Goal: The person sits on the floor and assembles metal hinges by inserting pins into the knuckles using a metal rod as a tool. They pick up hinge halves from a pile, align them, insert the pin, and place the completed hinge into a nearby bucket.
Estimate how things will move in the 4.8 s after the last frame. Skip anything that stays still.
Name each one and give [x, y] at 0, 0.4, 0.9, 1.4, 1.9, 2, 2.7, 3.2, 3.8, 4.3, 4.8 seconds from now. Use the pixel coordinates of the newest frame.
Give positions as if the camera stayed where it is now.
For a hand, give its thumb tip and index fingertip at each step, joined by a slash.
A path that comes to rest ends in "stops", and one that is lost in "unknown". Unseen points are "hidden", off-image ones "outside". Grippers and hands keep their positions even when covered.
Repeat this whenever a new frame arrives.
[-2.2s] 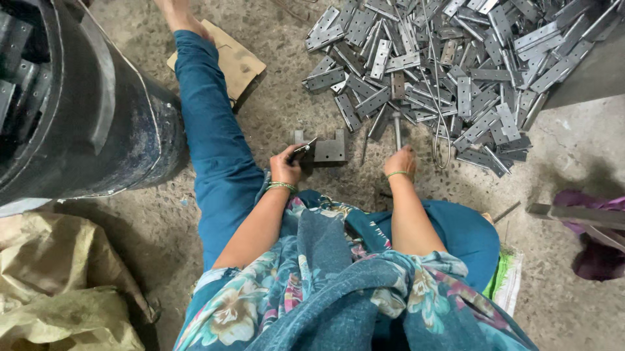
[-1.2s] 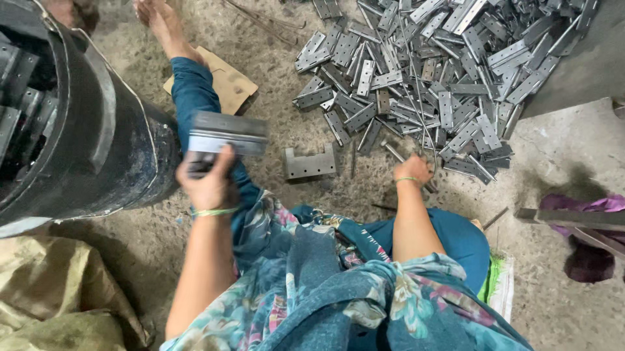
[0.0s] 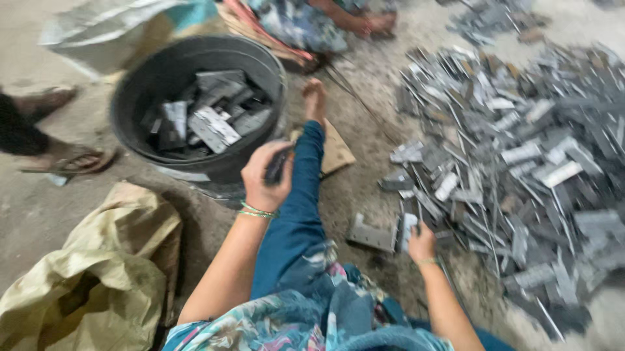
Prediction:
stack of steel hinges: hidden [361, 228] [353, 226] [356, 220] [356, 222] [354, 218] [358, 225] [362, 224] [359, 222] [358, 222] [352, 213]
steel hinge: hidden [409, 203] [409, 203] [421, 215] [405, 240] [412, 219] [397, 227] [380, 234] [384, 234] hidden hidden
left hand: [288, 155]/[285, 143] [364, 231]/[363, 224] [363, 232]/[358, 228] [366, 218]/[360, 212] [355, 206]/[349, 206] [355, 209]/[358, 208] [375, 234]/[369, 223] [375, 233]/[368, 224] [371, 232]/[368, 222] [363, 220]/[365, 212] [348, 200]/[361, 207]
right hand: [412, 223]/[417, 218] [390, 223]/[393, 221] [413, 217]/[428, 216] [428, 219]/[427, 221] [412, 234]/[406, 240] [413, 230]/[409, 234] [401, 232]/[403, 232] [387, 243]/[388, 237] [395, 241]/[389, 241] [409, 204]/[415, 202] [424, 208]/[427, 200]

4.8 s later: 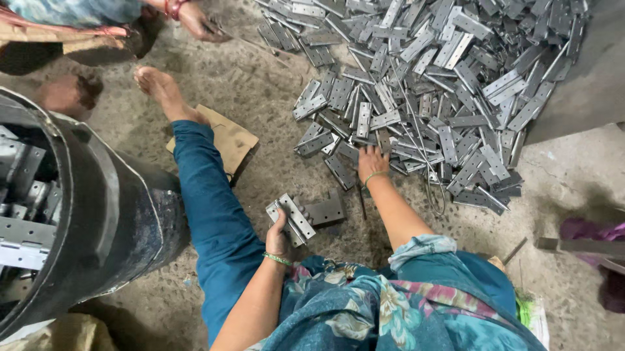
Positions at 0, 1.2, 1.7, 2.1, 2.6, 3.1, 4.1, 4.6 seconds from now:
stack of steel hinges: [291, 219] [291, 237] [297, 225] [296, 226] [308, 233] [305, 230] [282, 222] [290, 237]
steel hinge: [352, 153] [356, 216] [340, 210] [320, 238] [326, 229] hidden hidden hidden
left hand: [279, 210]/[298, 207] [286, 225]/[296, 217] [307, 224]/[300, 214] [313, 236]/[303, 227] [319, 241]/[311, 228] [303, 236]/[299, 218] [268, 213]/[286, 207] [280, 231]/[292, 216]
right hand: [363, 163]/[363, 152] [347, 222]/[348, 221] [346, 221]/[345, 216] [330, 241]/[330, 230] [337, 230]/[331, 230] [334, 224]/[334, 213] [443, 167]/[434, 164] [350, 214]/[344, 215]

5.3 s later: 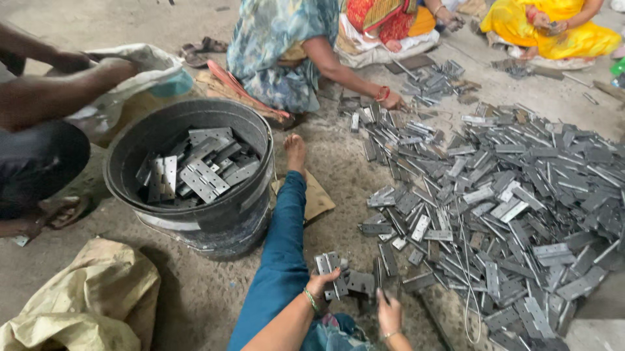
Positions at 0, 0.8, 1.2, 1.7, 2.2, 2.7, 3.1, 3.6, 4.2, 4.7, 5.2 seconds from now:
stack of steel hinges: [331, 275] [332, 275] [338, 282] [342, 280] [341, 280] [345, 282] [347, 275] [348, 277] [328, 271] [335, 281] [348, 282]
steel hinge: [380, 277] [377, 290] [358, 298] [355, 293] [357, 285] [365, 288] [370, 285] hidden hidden hidden hidden
steel hinge: hidden hidden hidden hidden hidden hidden hidden hidden [554, 350] [521, 325] [378, 286]
left hand: [340, 269]/[340, 264] [341, 277]/[339, 272] [350, 288]/[346, 278] [352, 288]/[345, 277] [349, 287]/[345, 276] [349, 288]/[346, 277] [354, 290]/[353, 272] [340, 272]/[348, 271] [326, 266]/[334, 260] [340, 281]/[339, 273] [337, 281]/[344, 278]
right hand: [376, 284]/[374, 286] [372, 298]/[372, 302] [359, 301]/[363, 293] [359, 300]/[359, 296] [362, 296]/[364, 300] [370, 292]/[374, 293] [376, 295]/[370, 293] [352, 306]/[358, 290] [534, 333]/outside [515, 320]/[524, 325] [375, 288]/[378, 284]

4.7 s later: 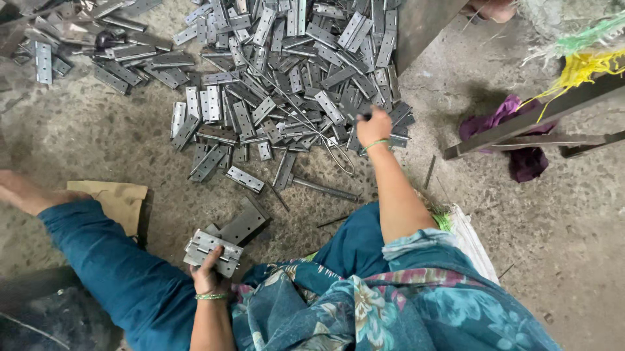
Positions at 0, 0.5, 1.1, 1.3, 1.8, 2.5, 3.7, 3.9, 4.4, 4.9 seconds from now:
stack of steel hinges: [214, 253] [220, 251] [196, 247] [196, 251] [211, 248] [220, 247] [215, 247] [216, 245] [207, 249] [238, 232]
steel hinge: [364, 117] [241, 231] hidden hidden hidden hidden hidden hidden hidden hidden
steel hinge: hidden hidden [394, 115] [394, 115] [391, 111] [225, 237] hidden hidden hidden hidden
steel hinge: hidden hidden hidden hidden hidden hidden [311, 114] [298, 123] [196, 237] hidden
left hand: [217, 250]/[210, 242] [213, 256]/[218, 242] [188, 251]/[189, 232] [189, 250]/[189, 233] [210, 250]/[210, 238] [212, 242]/[224, 233] [202, 249]/[214, 238] [191, 245]/[208, 228] [170, 257]/[198, 227] [245, 233]/[238, 223]
right hand: [358, 118]/[365, 115] [239, 237]/[240, 228] [399, 137]/[416, 137] [398, 133]/[410, 139] [388, 116]/[393, 111] [246, 280]/[243, 265] [316, 111]/[321, 105] [304, 116]/[313, 108] [217, 250]/[211, 236] [258, 249]/[248, 220]

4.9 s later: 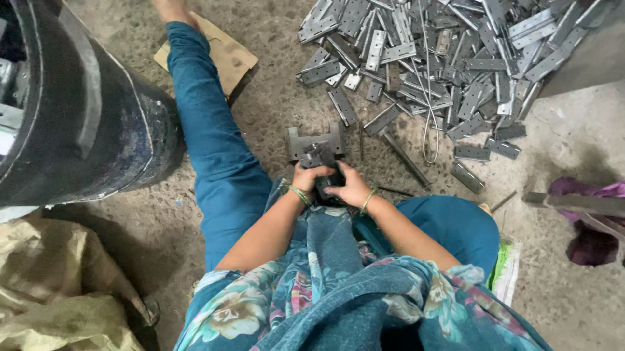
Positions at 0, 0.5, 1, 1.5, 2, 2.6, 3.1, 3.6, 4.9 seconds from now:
metal rod hammer: [404, 159] [404, 159] [403, 155] [397, 119] [331, 148] [318, 163] [331, 161] [363, 119] [326, 142]
stack of steel hinges: [320, 166] [322, 158] [304, 146] [319, 144] [322, 144] [331, 150] [329, 151] [328, 147] [323, 145]
left hand: [330, 171]/[326, 158] [332, 161]/[320, 137] [323, 150]/[309, 132] [336, 155]/[321, 136] [335, 154]/[316, 136] [337, 157]/[319, 138] [337, 160]/[320, 140] [334, 156]/[315, 138] [330, 155]/[314, 136]
right hand: [327, 190]/[330, 162] [335, 162]/[332, 137] [406, 159]/[409, 154] [396, 140]/[400, 128] [346, 173]/[347, 172] [336, 172]/[342, 171] [341, 167]/[346, 172] [365, 150]/[364, 144] [339, 162]/[342, 151]

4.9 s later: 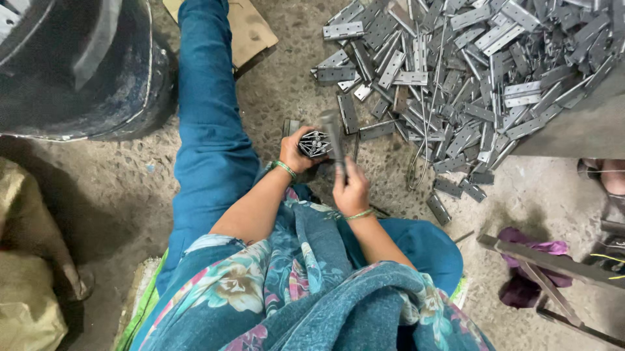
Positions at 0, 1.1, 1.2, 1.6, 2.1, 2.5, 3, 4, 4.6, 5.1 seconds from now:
metal rod hammer: [336, 144] [399, 182] [402, 179] [413, 186] [415, 187] [410, 184] [433, 203] stops
stack of steel hinges: [314, 144] [280, 88] [240, 39] outside stops
steel hinge: hidden hidden hidden hidden [375, 137] [375, 137] [374, 144] [378, 155] [351, 163] [354, 164]
left hand: [326, 157]/[316, 133] [273, 102]/[264, 86] [227, 83]/[200, 41] unknown
right hand: [340, 167]/[345, 157] [379, 162]/[392, 148] [379, 163]/[391, 150] [380, 160]/[390, 149] [376, 165]/[386, 156] [374, 174]/[379, 165] [375, 159]/[370, 135] [366, 164]/[358, 156] [338, 160]/[331, 160] [344, 159]/[340, 165]

